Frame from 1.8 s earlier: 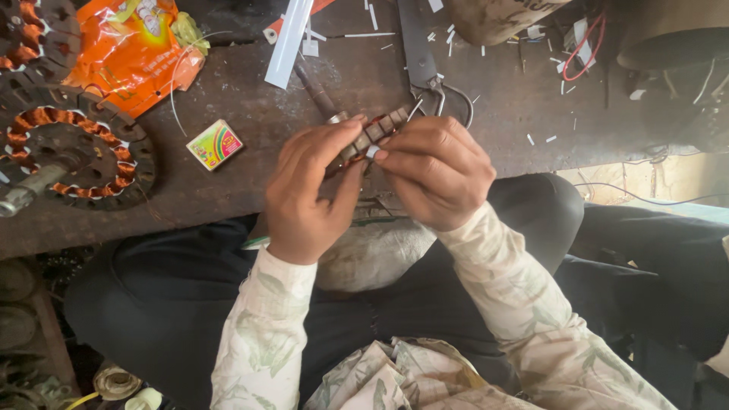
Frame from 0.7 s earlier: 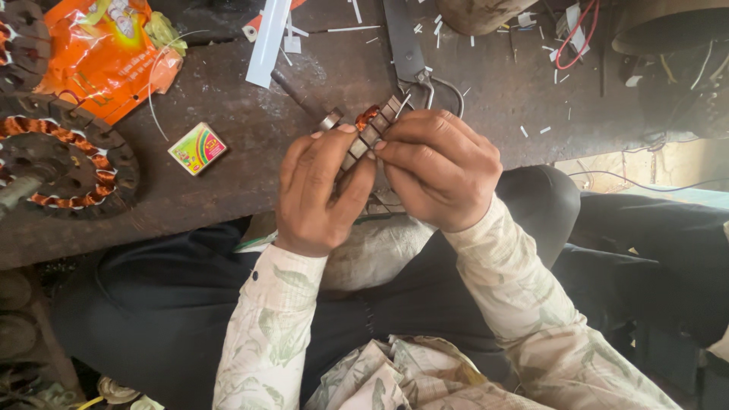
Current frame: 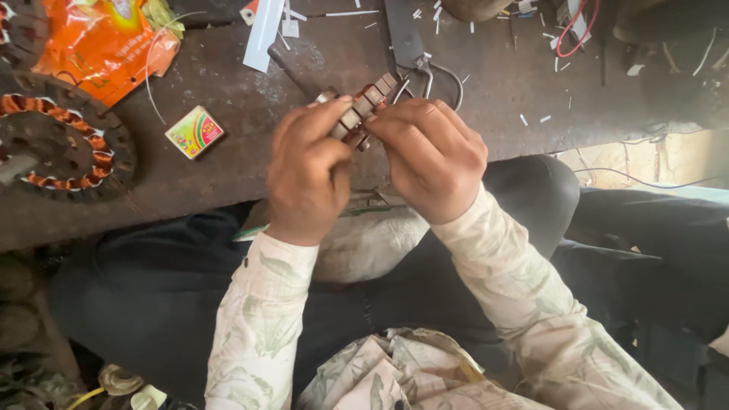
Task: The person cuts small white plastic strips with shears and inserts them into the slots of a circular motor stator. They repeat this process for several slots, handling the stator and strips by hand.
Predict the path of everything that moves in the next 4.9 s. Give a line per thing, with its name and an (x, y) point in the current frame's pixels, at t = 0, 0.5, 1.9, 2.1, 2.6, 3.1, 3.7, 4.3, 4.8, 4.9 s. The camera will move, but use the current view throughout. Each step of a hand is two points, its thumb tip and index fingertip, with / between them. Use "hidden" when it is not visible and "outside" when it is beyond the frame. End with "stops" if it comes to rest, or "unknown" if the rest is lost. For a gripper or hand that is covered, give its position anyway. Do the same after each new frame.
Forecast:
small copper-wound motor stator: (358, 110) (358, 115) (338, 98) (340, 99) (327, 97) stops
large metal shears: (415, 57) (415, 57) (415, 57) (415, 57) (424, 47) (475, 21) (340, 144) (344, 133) (344, 131) (354, 128)
wide white plastic strip: (264, 32) (264, 32) (264, 32) (264, 32) outside outside outside outside outside outside
small white plastic piece: hidden hidden (386, 116) (403, 73) (387, 62) stops
left hand: (352, 138)/(344, 137) (352, 131)/(354, 98) (332, 98)/(314, 55) (336, 99)/(315, 51) outside outside (241, 20)/outside (250, 22)/outside (275, 39)/outside (308, 65)/outside
right hand: (391, 133)/(372, 117) (384, 137)/(375, 121) (408, 125)/(410, 123) (424, 83)/(426, 70) (424, 99)/(445, 57) (474, 77)/(490, 7) (372, 237)/(316, 137) (343, 212)/(320, 128) (335, 199)/(321, 118) (347, 196)/(330, 110)

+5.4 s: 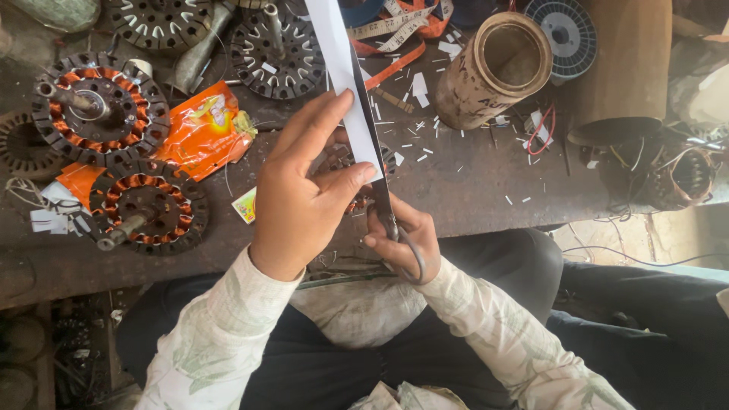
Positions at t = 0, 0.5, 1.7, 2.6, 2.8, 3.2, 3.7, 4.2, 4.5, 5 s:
large metal shears: (383, 203) (364, 209) (387, 205) (403, 189) (375, 205) (395, 195) (388, 206) (355, 214) stops
wide white plastic strip: (343, 75) (308, 96) (355, 125) (382, 134) (348, 175) (381, 205) (357, 202) (273, 139) (269, 142) (268, 144)
left hand: (369, 172)/(350, 95) (308, 132)/(280, 75) (366, 167)/(347, 96) (393, 192)/(386, 138) (341, 148)/(322, 103) (377, 175)/(360, 118) (360, 170)/(345, 122) (271, 138)/(228, 109) (271, 142)/(228, 114) (268, 145)/(227, 115)
right hand: (368, 243)/(364, 188) (356, 259)/(353, 201) (370, 247)/(364, 197) (377, 231)/(375, 185) (358, 257)/(360, 200) (375, 252)/(372, 224) (374, 247)/(369, 193) (363, 266)/(344, 206) (363, 263)/(344, 206) (358, 260)/(340, 208)

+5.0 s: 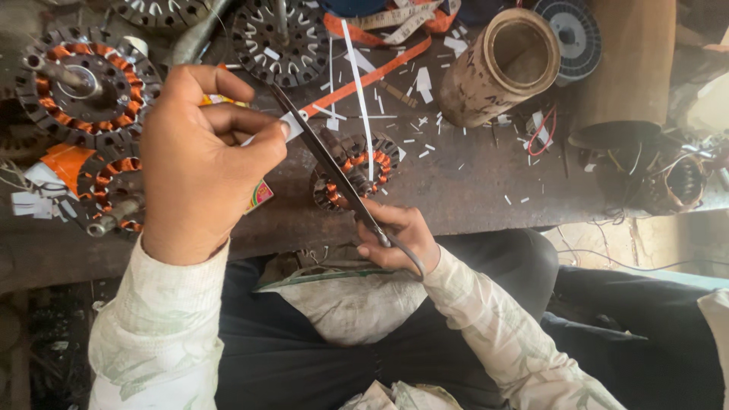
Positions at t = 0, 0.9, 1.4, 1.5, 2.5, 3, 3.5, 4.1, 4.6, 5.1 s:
large metal shears: (358, 205) (455, 95) (465, 144) (448, 150) (390, 214) (389, 214) (395, 213) (390, 216) stops
wide white plastic strip: (285, 129) (285, 112) (371, 55) (370, 56) (449, 100) (449, 103) (439, 133) stops
left hand: (282, 130)/(242, 96) (228, 84)/(218, 63) (308, 97)/(296, 77) (305, 100)/(291, 77) (356, 139)/(352, 130) (356, 139)/(351, 127) (351, 132)/(357, 115) (353, 139)/(350, 124) (348, 140)/(347, 126) (343, 142)/(340, 124)
right hand: (362, 253)/(346, 199) (430, 123)/(477, 58) (441, 180)/(481, 128) (441, 199)/(446, 152) (387, 266)/(376, 214) (384, 261)/(377, 214) (389, 265)/(380, 213) (388, 269)/(376, 216) (387, 267)/(376, 215) (387, 262)/(377, 219)

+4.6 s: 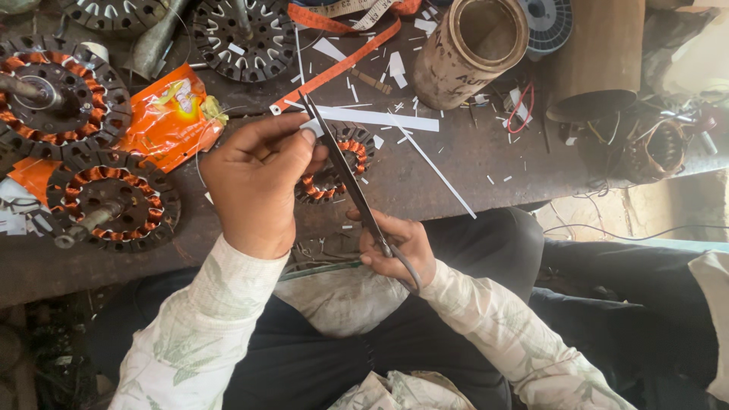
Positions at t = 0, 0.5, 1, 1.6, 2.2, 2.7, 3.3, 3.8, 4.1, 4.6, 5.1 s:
large metal shears: (366, 211) (365, 212) (411, 147) (403, 140) stops
small folded white plastic piece: (312, 129) (307, 129) (299, 114) (339, 146) (377, 176) (351, 196) (344, 200) (354, 194) (360, 196) (349, 199) (362, 198)
left hand: (305, 139)/(303, 124) (299, 141)/(294, 123) (297, 122)/(289, 108) (257, 240)/(248, 231) (370, 182)/(367, 171) (344, 198)/(345, 192) (340, 201)/(338, 194) (351, 205)/(343, 187) (350, 203)/(350, 192) (337, 196)/(337, 196) (354, 200)/(353, 190)
right hand: (368, 264)/(353, 212) (366, 259)/(354, 215) (408, 174)/(421, 138) (299, 232)/(291, 220) (381, 181)/(389, 168) (364, 206)/(367, 193) (357, 209)/(360, 197) (372, 203)/(364, 192) (370, 196)/(375, 189) (359, 205)/(363, 190) (367, 201)/(373, 193)

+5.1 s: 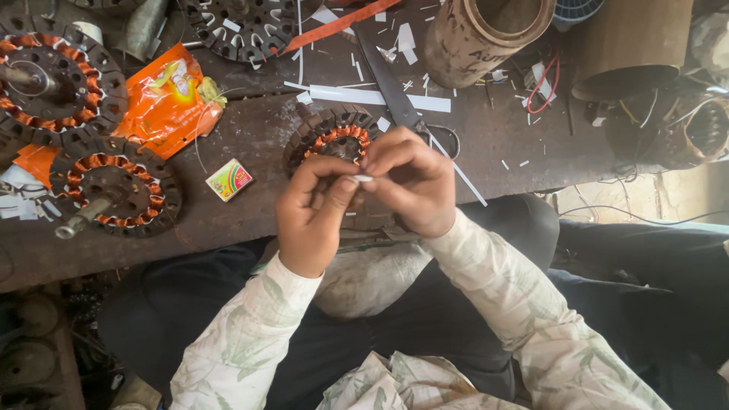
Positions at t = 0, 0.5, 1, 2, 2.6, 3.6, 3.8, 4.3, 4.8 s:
small copper-wound motor stator: (330, 141) (337, 147) (339, 157) (337, 156) (339, 159) (351, 161) (353, 158) (357, 155) (334, 152)
small folded white plastic piece: (362, 178) (378, 130) (352, 147) (350, 150) (353, 152) (363, 153) (361, 152) (362, 156) (338, 132)
left hand: (354, 180)/(353, 169) (335, 144)/(324, 114) (339, 159)/(332, 133) (339, 159)/(329, 137) (342, 163)/(335, 140) (346, 171)/(356, 159) (343, 170)/(356, 157) (351, 174)/(358, 158) (340, 155)/(297, 139)
right hand: (368, 181)/(374, 172) (386, 137)/(383, 119) (367, 164)/(360, 149) (362, 165)/(357, 154) (369, 162)/(364, 150) (377, 163)/(373, 154) (374, 164)/(371, 153) (384, 166)/(370, 150) (370, 145)/(374, 125)

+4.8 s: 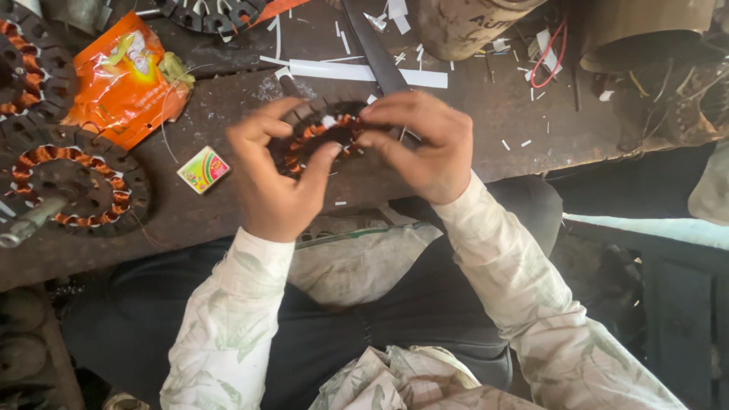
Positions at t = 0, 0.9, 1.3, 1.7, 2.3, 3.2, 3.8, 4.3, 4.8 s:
small copper-wound motor stator: (322, 139) (326, 143) (326, 143) (324, 141) (329, 151) (377, 188) (328, 149) (310, 152) (314, 152)
small folded white plastic piece: (328, 121) (334, 138) (333, 141) (331, 143) hidden hidden hidden hidden hidden
left hand: (330, 146)/(281, 130) (327, 148)/(277, 140) (334, 148)/(285, 139) (328, 153)/(318, 122) (342, 164)/(328, 131) (397, 204)/(371, 156) (343, 171)/(314, 129) (314, 158)/(297, 118) (318, 161)/(305, 110)
right hand: (365, 135)/(369, 112) (347, 142)/(354, 109) (346, 141)/(356, 111) (342, 145)/(353, 110) (347, 148)/(356, 119) (395, 116)/(390, 156) (384, 113)/(361, 113) (332, 160)/(337, 145) (326, 162)/(333, 143)

